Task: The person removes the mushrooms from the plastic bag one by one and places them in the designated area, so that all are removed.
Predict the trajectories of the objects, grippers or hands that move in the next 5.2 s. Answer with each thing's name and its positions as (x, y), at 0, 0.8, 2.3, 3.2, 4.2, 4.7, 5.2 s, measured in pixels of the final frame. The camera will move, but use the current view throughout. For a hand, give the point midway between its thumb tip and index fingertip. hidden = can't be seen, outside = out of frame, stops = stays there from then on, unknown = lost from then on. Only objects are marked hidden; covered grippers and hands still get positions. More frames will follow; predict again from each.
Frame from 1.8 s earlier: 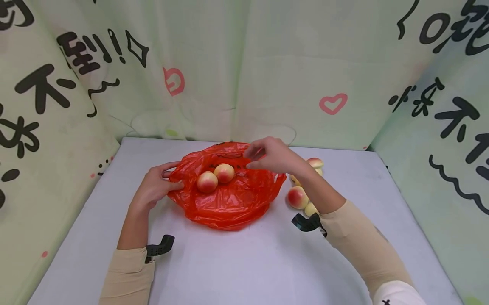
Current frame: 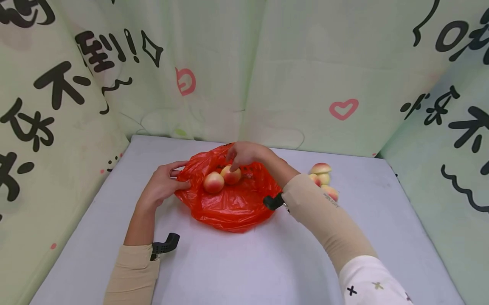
red-capped yellow toy mushroom: (231, 175) (230, 175) (237, 176) (247, 173) (290, 172) (314, 177) (338, 178)
right hand: (235, 166) (231, 169) (239, 174) (250, 171) (294, 171) (317, 172) (341, 172)

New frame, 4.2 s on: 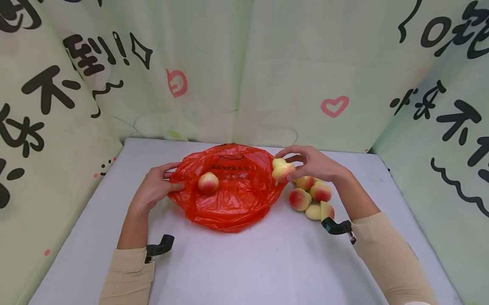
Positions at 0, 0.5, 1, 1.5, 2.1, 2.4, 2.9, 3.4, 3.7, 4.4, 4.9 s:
red-capped yellow toy mushroom: (283, 170) (306, 174) (330, 174) (337, 177) (335, 178) stops
right hand: (287, 169) (310, 169) (333, 169) (339, 172) (337, 174) (335, 174) (334, 174) (337, 166) (336, 158) (303, 146) (275, 142)

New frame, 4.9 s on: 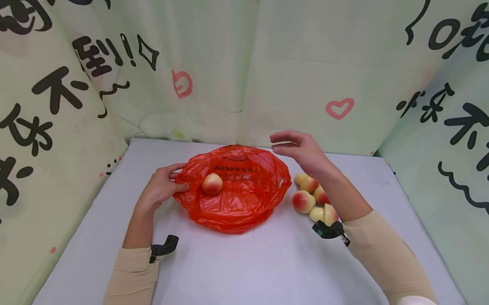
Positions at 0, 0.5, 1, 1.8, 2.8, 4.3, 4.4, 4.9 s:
red-capped cream toy mushroom: (212, 184) (212, 184) (212, 184) (212, 184) (212, 184) (220, 182) (222, 182) (228, 181)
right hand: (279, 144) (253, 143) (235, 151) (222, 169) (217, 179) (226, 178) (227, 177) (233, 177)

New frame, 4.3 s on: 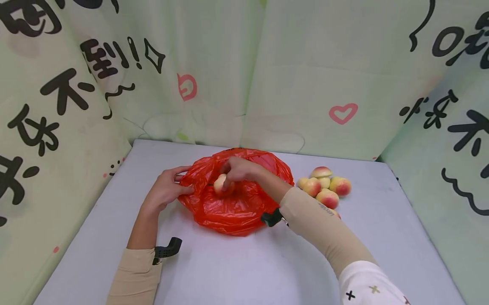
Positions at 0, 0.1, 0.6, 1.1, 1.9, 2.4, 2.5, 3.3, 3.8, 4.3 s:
red-capped cream toy mushroom: (223, 185) (225, 185) (231, 184) (238, 183) (257, 181) (286, 180) (291, 181) (326, 190) (342, 198) (351, 205)
right hand: (228, 180) (230, 180) (235, 179) (243, 180) (263, 177) (290, 178) (295, 178) (331, 184) (346, 193) (355, 201)

